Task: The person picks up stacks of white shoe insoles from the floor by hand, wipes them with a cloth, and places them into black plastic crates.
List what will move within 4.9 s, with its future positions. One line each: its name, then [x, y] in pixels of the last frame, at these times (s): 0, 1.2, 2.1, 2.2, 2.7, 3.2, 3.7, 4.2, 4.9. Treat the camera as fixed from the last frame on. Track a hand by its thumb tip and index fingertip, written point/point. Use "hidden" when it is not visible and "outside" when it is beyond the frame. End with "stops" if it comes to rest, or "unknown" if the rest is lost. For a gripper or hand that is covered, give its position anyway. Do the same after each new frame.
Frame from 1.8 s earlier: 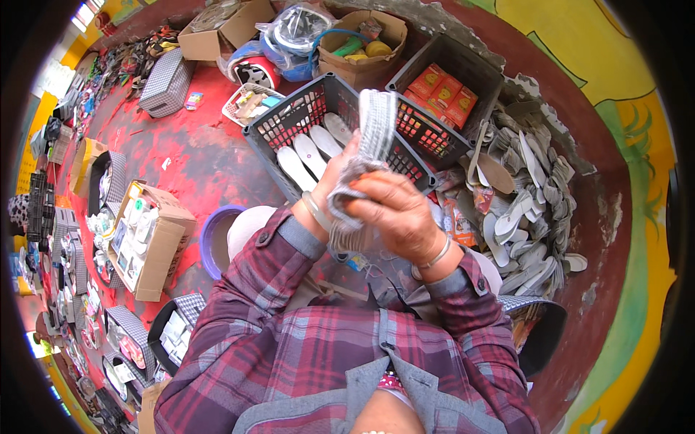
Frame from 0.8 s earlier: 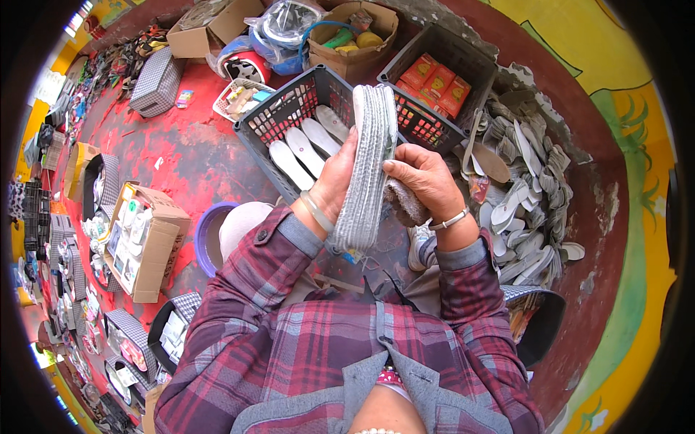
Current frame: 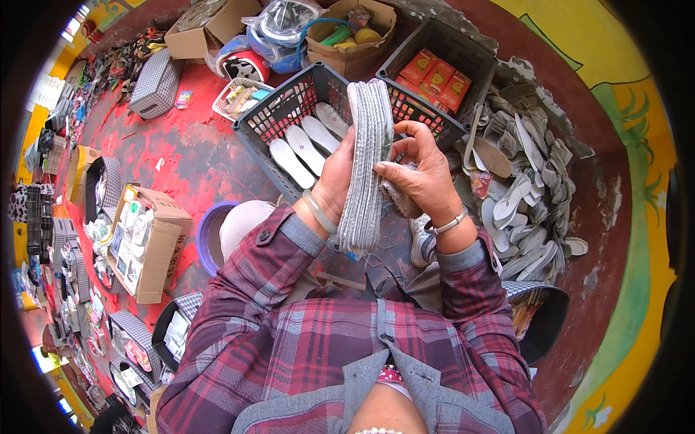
stack of white insoles: [367, 165] [368, 158] [368, 159] [365, 159] [365, 159] [369, 159] [381, 163] [398, 190] [403, 153]
grey cloth: [400, 195] [415, 183] [411, 185] [405, 196] [410, 199] [411, 199] [460, 142] [430, 121] [446, 151]
left hand: [355, 127]/[388, 130] [349, 129]/[384, 136] [348, 129]/[385, 135] [348, 128]/[384, 131] [350, 134]/[379, 132] [354, 126]/[387, 125] [372, 140]/[377, 132] [407, 182]/[410, 156] [390, 168]/[385, 144]
right hand: [376, 169]/[393, 130] [403, 156]/[410, 133] [410, 145]/[407, 134] [383, 163]/[406, 119] [391, 163]/[409, 109] [394, 163]/[411, 108] [512, 126]/[487, 115] [440, 126]/[440, 105] [463, 136]/[454, 125]

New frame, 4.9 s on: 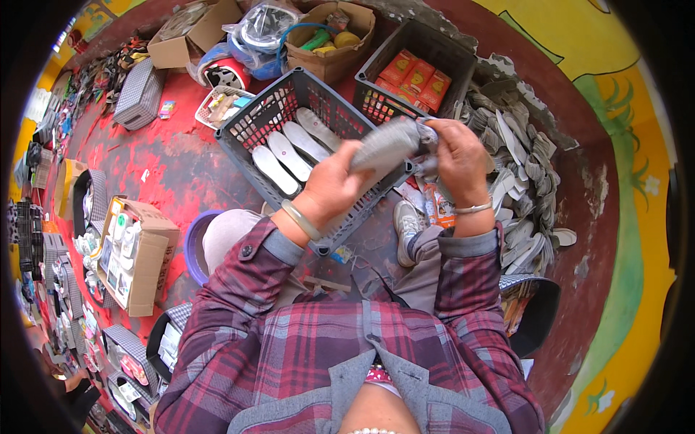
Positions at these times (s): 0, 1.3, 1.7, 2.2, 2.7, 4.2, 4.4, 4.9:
stack of white insoles: [382, 154] [360, 180] [335, 221] [231, 253] [240, 268] [250, 266] [252, 268] [272, 205]
grey cloth: [425, 150] [418, 198] [417, 245] [325, 282] [320, 275] [321, 275] [318, 276] [416, 243]
left hand: [370, 169]/[363, 146] [371, 171]/[364, 151] [318, 227]/[324, 170] [182, 279]/[160, 240] [217, 306]/[189, 273] [248, 293]/[217, 268] [242, 293]/[214, 265] [240, 230]/[223, 174]
right hand: [441, 135]/[432, 124] [401, 166]/[395, 129] [407, 204]/[400, 184] [306, 251]/[301, 217] [307, 257]/[296, 224] [302, 257]/[289, 233] [302, 266]/[293, 235] [359, 182]/[341, 112]

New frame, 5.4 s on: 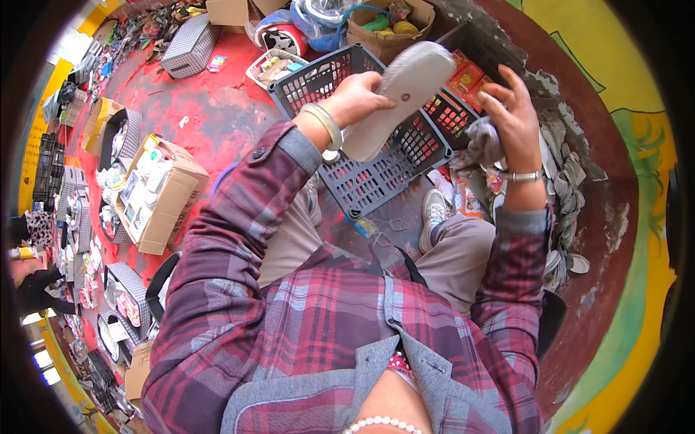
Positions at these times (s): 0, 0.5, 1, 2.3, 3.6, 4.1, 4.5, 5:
stack of white insoles: [400, 100] [391, 149] [393, 159] [374, 162] [373, 154] stops
grey cloth: [483, 142] [446, 193] [454, 187] [444, 183] [437, 185] [437, 183] [438, 189] [442, 194]
left hand: [389, 103]/[385, 93] [388, 150]/[387, 148] [392, 159]/[391, 159] [371, 164]/[368, 160] [370, 163]/[365, 152] [375, 157]/[368, 151] [365, 158]/[359, 147] [347, 178]/[338, 174]
right hand: [479, 94]/[494, 70] [443, 173]/[444, 151] [454, 182]/[453, 161] [445, 181]/[442, 162] [441, 183]/[440, 165] stops

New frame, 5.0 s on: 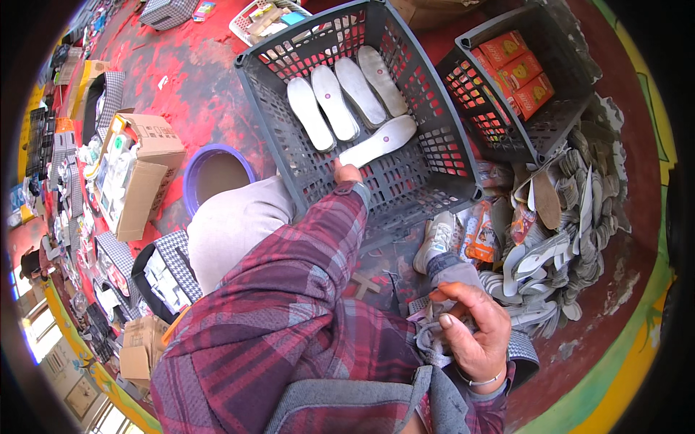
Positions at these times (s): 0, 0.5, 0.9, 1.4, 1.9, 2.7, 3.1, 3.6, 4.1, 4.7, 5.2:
stack of white insoles: hidden hidden hidden [531, 339] [530, 289] [561, 321] [624, 262] [393, 96] [435, 139] [394, 99] [406, 97]
grey cloth: [432, 340] [444, 334] [548, 359] [547, 373] [539, 355] [524, 326] [502, 374] [460, 293] [440, 318] [467, 280] [486, 250]
left hand: [344, 165]/[335, 156] [337, 158]/[335, 150] [328, 75]/[338, 74] [314, 55]/[330, 44] [323, 51]/[338, 44] [370, 84]/[390, 83] [495, 205]/[530, 153] [371, 61]/[419, 48] [447, 122]/[469, 116] [411, 89]/[408, 66] [423, 105]/[411, 76]
right hand: [440, 318]/[447, 288] [448, 308]/[449, 283] [586, 368]/[599, 342] [573, 375]/[579, 368] [515, 280]/[516, 284] [554, 327]/[550, 314] [558, 365]/[553, 301] [455, 253]/[476, 204] [434, 275]/[438, 268] [422, 232]/[431, 217] [407, 215]/[407, 216]

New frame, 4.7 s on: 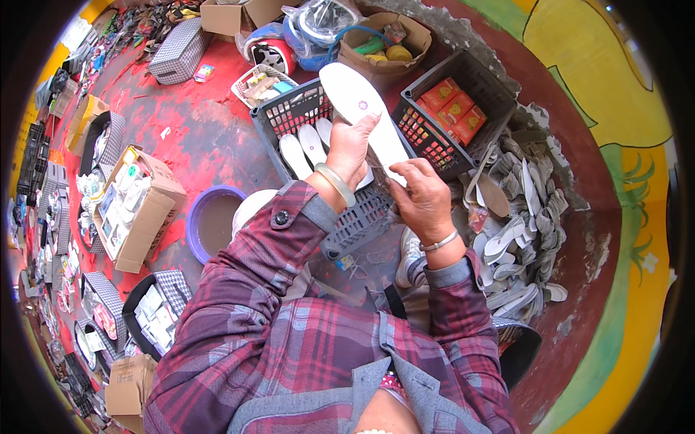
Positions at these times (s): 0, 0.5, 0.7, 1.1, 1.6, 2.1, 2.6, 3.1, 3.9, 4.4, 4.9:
stack of white insoles: [367, 122] [372, 124] [345, 109] [362, 118] [380, 139] [402, 174] [403, 193] [403, 181] [349, 127] [362, 140] [334, 115]
grey cloth: [431, 211] [438, 195] [445, 217] [471, 224] [462, 173] [414, 166] [467, 143] [455, 140] [386, 174] [402, 159] [408, 198]
left hand: [375, 112]/[373, 103] [382, 121]/[374, 110] [344, 92]/[341, 86] [355, 93]/[368, 89] [362, 104]/[391, 108] [404, 139]/[420, 146] [424, 185]/[424, 172] [409, 142]/[420, 156] [329, 91]/[355, 95] [341, 103]/[364, 105] [302, 87]/[321, 85]
right hand: [394, 181]/[396, 169] [384, 186]/[384, 187] [393, 213]/[394, 216] [481, 190]/[477, 189] [491, 164]/[479, 147] [425, 172]/[428, 160] [485, 150]/[487, 138] [471, 144]/[472, 126] [392, 198]/[381, 192] [424, 169]/[412, 157] [415, 180]/[408, 175]

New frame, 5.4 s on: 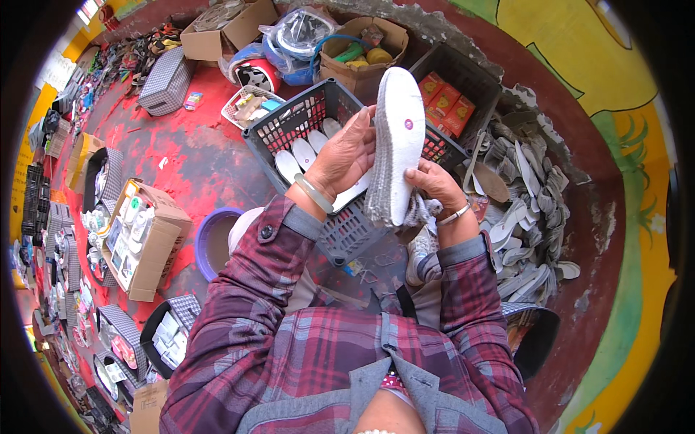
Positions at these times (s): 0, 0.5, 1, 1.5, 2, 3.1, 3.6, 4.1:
stack of white insoles: [395, 146] [374, 156] [349, 142] [341, 132] [337, 128] [339, 135] [351, 126] [341, 119]
grey cloth: [421, 212] [408, 214] [394, 225] [387, 220] [386, 219] [380, 221] [386, 218] [430, 171]
left hand: [360, 111]/[390, 113] [358, 121]/[396, 132] [332, 107]/[345, 113] [319, 102]/[342, 106] [270, 90]/[302, 75] [287, 96]/[300, 71] [305, 96]/[333, 87] [315, 101]/[335, 96]
right hand: [405, 172]/[390, 164] [394, 165]/[372, 171] [371, 212]/[381, 154] [373, 193]/[385, 155] [398, 173]/[380, 166] [413, 164]/[384, 162] [404, 171]/[385, 159] [462, 145]/[442, 138]

